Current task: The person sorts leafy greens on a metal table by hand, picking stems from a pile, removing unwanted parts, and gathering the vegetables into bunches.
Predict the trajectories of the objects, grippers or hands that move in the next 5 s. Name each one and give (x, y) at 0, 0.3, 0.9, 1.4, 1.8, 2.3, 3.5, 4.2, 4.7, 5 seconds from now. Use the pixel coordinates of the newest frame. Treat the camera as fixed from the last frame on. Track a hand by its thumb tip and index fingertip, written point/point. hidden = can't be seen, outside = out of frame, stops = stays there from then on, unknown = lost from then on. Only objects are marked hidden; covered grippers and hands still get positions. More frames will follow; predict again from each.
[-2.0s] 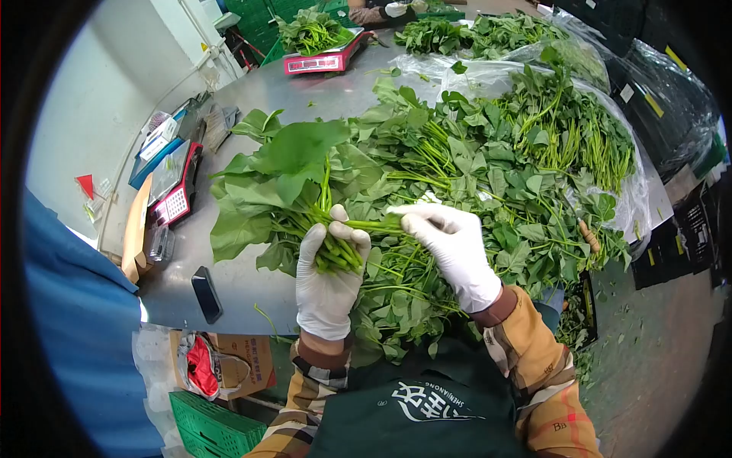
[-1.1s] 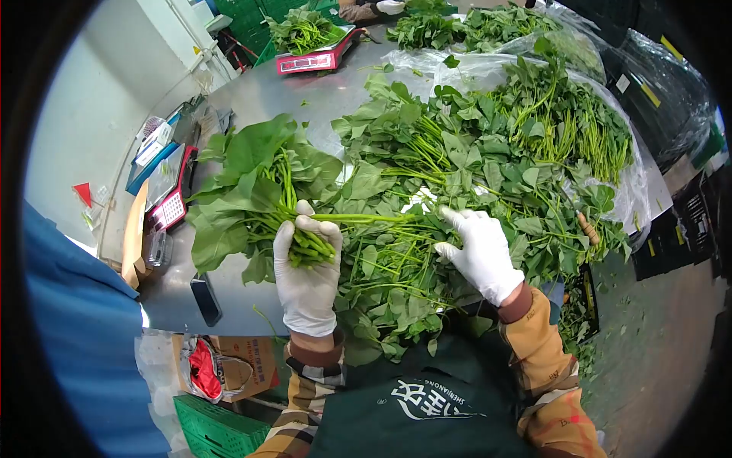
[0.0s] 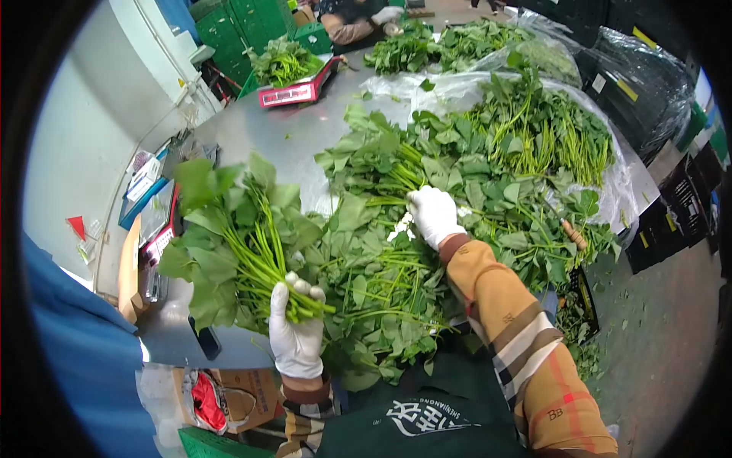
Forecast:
large bunch of leafy greens: (246, 246) (265, 252) (276, 251) (289, 252) (287, 259) (271, 258) (270, 262) (270, 257) (298, 247) (289, 247)
handful of leafy stems: (389, 172) (372, 186) (401, 174) (334, 237) hidden hidden hidden hidden hidden hidden
left hand: (277, 286)/(286, 276) (287, 289)/(296, 281) (306, 285)/(312, 275) (323, 284)/(331, 271) (331, 287)/(339, 272) (303, 279)/(303, 272) (293, 285)/(297, 278) (296, 283)/(301, 276) (347, 281)/(358, 264) (328, 279)/(335, 265)
right hand: (411, 207)/(414, 207) (406, 195)/(412, 192) (425, 210)/(413, 218) (370, 276)/(362, 274) (359, 290)/(360, 280) (429, 233)/(431, 222) (426, 192)/(431, 182) (461, 191)/(453, 193) (368, 286)/(368, 280) (377, 272)/(373, 272)

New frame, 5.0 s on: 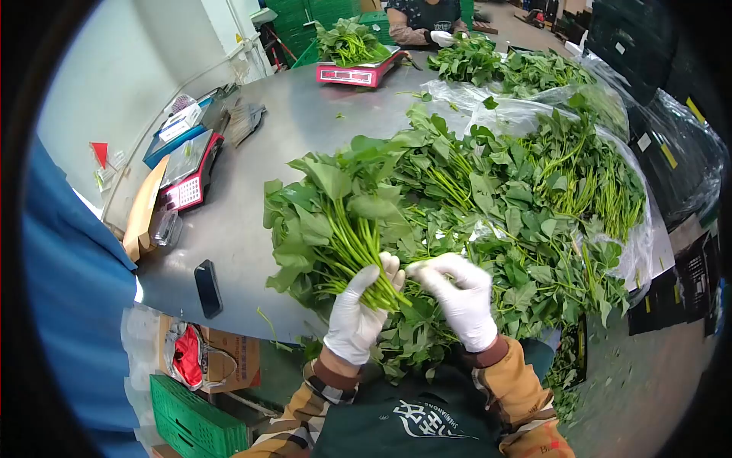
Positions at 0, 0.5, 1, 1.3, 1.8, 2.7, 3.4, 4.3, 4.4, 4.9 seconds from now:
large bunch of leafy greens: (337, 227) (301, 248) (279, 258) (291, 253) (302, 239) (292, 220) (274, 213) (400, 208) (424, 217) (450, 244)
left hand: (371, 269)/(380, 256) (293, 280)/(286, 265) (286, 293)/(278, 278) (294, 285)/(286, 270) (304, 279)/(294, 264) (309, 245)/(295, 232) (298, 232)/(284, 225) (429, 285)/(425, 254) (433, 290)/(428, 259) (439, 317)/(445, 295)
right hand: (425, 273)/(420, 272) (450, 279)/(447, 268) (451, 282)/(447, 271) (452, 285)/(449, 274) (453, 288)/(450, 277) (455, 289)/(453, 279) (449, 290)/(447, 280) (443, 296)/(460, 245) (437, 299)/(456, 246) (427, 319)/(431, 292)

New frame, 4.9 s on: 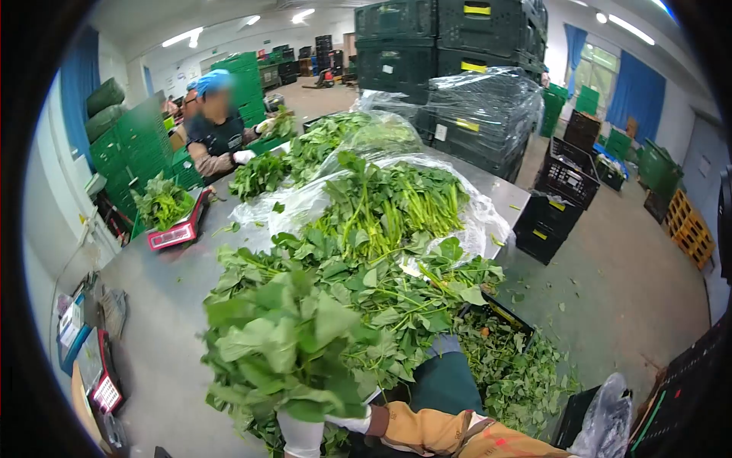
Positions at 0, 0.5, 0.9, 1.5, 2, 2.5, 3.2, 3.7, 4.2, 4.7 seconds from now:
large bunch of leafy greens: (286, 349) (276, 370) (236, 397) (155, 411) (160, 406) (151, 389) (176, 351) (223, 373) (231, 379) (212, 367)
left hand: (320, 402)/(309, 385) (310, 428)/(303, 410) (268, 437)/(262, 423) (249, 424)/(247, 417) (221, 407)/(222, 405) (193, 407)/(198, 406) (215, 370)/(219, 362) (254, 390)/(261, 388) (264, 398)/(268, 394) (254, 380)/(254, 370)
right hand: (309, 409)/(297, 390) (291, 421)/(287, 410) (271, 432)/(263, 421) (247, 428)/(226, 392) (297, 377)/(294, 361) (299, 376)/(296, 362) (300, 375)/(299, 363) stops

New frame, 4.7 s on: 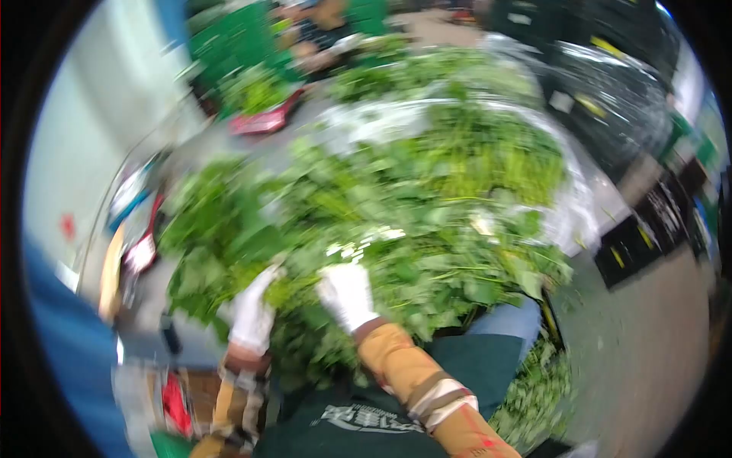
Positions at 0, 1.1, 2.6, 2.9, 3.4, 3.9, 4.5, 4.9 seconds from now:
large bunch of leafy greens: (223, 246) (241, 244) (199, 163) (220, 181) (222, 180) (217, 195) stops
left hand: (268, 273)/(274, 264) (223, 271)/(219, 267) (241, 148)/(247, 148) (236, 182)/(240, 184) (229, 173)/(238, 180) (313, 299)/(294, 256) (312, 296)/(292, 274) (310, 296)/(292, 276)
right hand: (325, 288)/(326, 280) (318, 281)/(316, 269) (313, 272)/(314, 267) (316, 274)/(318, 272) (323, 286)/(332, 290) (320, 281)/(319, 270) (337, 246)/(335, 238) (347, 221)/(350, 213)

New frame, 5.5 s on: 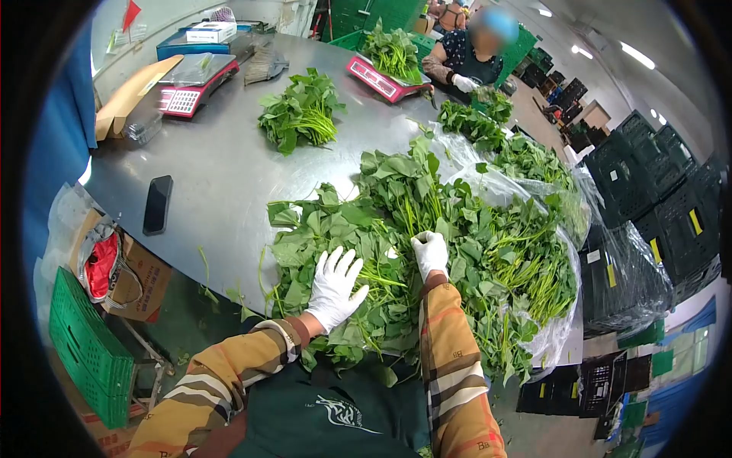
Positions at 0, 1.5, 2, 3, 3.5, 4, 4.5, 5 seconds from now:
small bunch of leafy greens: (414, 206) (418, 224) (406, 247) (394, 218) (299, 238) stops
handful of leafy stems: hidden hidden hidden hidden hidden (421, 191) (427, 197) (467, 213)
left hand: (365, 289)/(360, 261) (391, 289)/(393, 277) (384, 292)/(388, 287) (361, 260)/(384, 266) (326, 250)/(345, 255) (331, 252)/(348, 256) stops
right hand: (411, 242)/(417, 237) (412, 296)/(416, 283) (406, 302)/(399, 295) (378, 294)/(377, 283) (409, 269)/(411, 256) (419, 230)/(422, 221) (461, 222)/(453, 222) (481, 261)/(469, 259)

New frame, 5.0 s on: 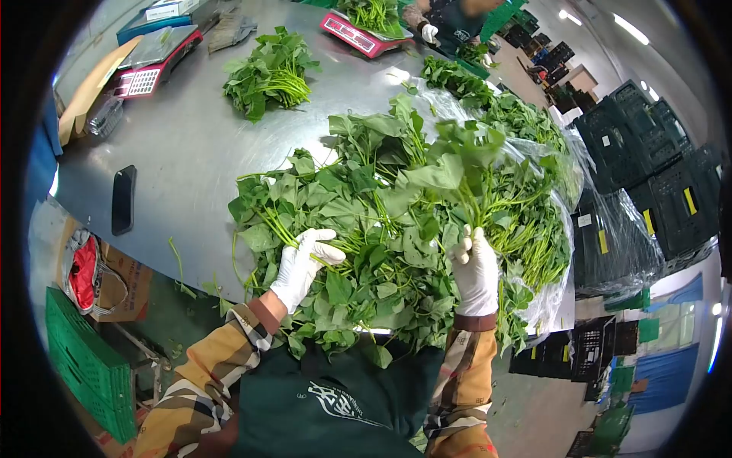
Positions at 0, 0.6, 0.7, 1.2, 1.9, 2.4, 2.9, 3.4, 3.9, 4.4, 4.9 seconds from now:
small bunch of leafy greens: (270, 218) (347, 227) (333, 232) (366, 244) (374, 255) (355, 259) (305, 242) (214, 210) (238, 214) (263, 193) (282, 196)
handful of leafy stems: (463, 177) (376, 222) hidden hidden hidden hidden hidden hidden hidden hidden hidden
handful of leafy stems: hidden hidden hidden hidden hidden hidden hidden (377, 193) (388, 205) (314, 179) (325, 184)
left hand: (311, 232)/(330, 235) (391, 280)/(398, 256) (379, 273)/(389, 255) (385, 310)/(392, 305) (378, 312)/(394, 315) (377, 322)/(382, 306) (331, 276)/(351, 284) (257, 240)/(272, 250) (287, 248)/(297, 254) (336, 230)/(339, 222) (355, 248)/(360, 239)
right hand: (480, 232)/(466, 230) (390, 287)/(399, 273) (382, 295)/(387, 280) (419, 283)/(421, 270) (441, 279)/(434, 277) (388, 306)/(416, 276) (386, 311)/(386, 294) (391, 214)/(396, 212) (425, 223)/(418, 220) (390, 267)/(396, 252) (397, 279)/(394, 262)

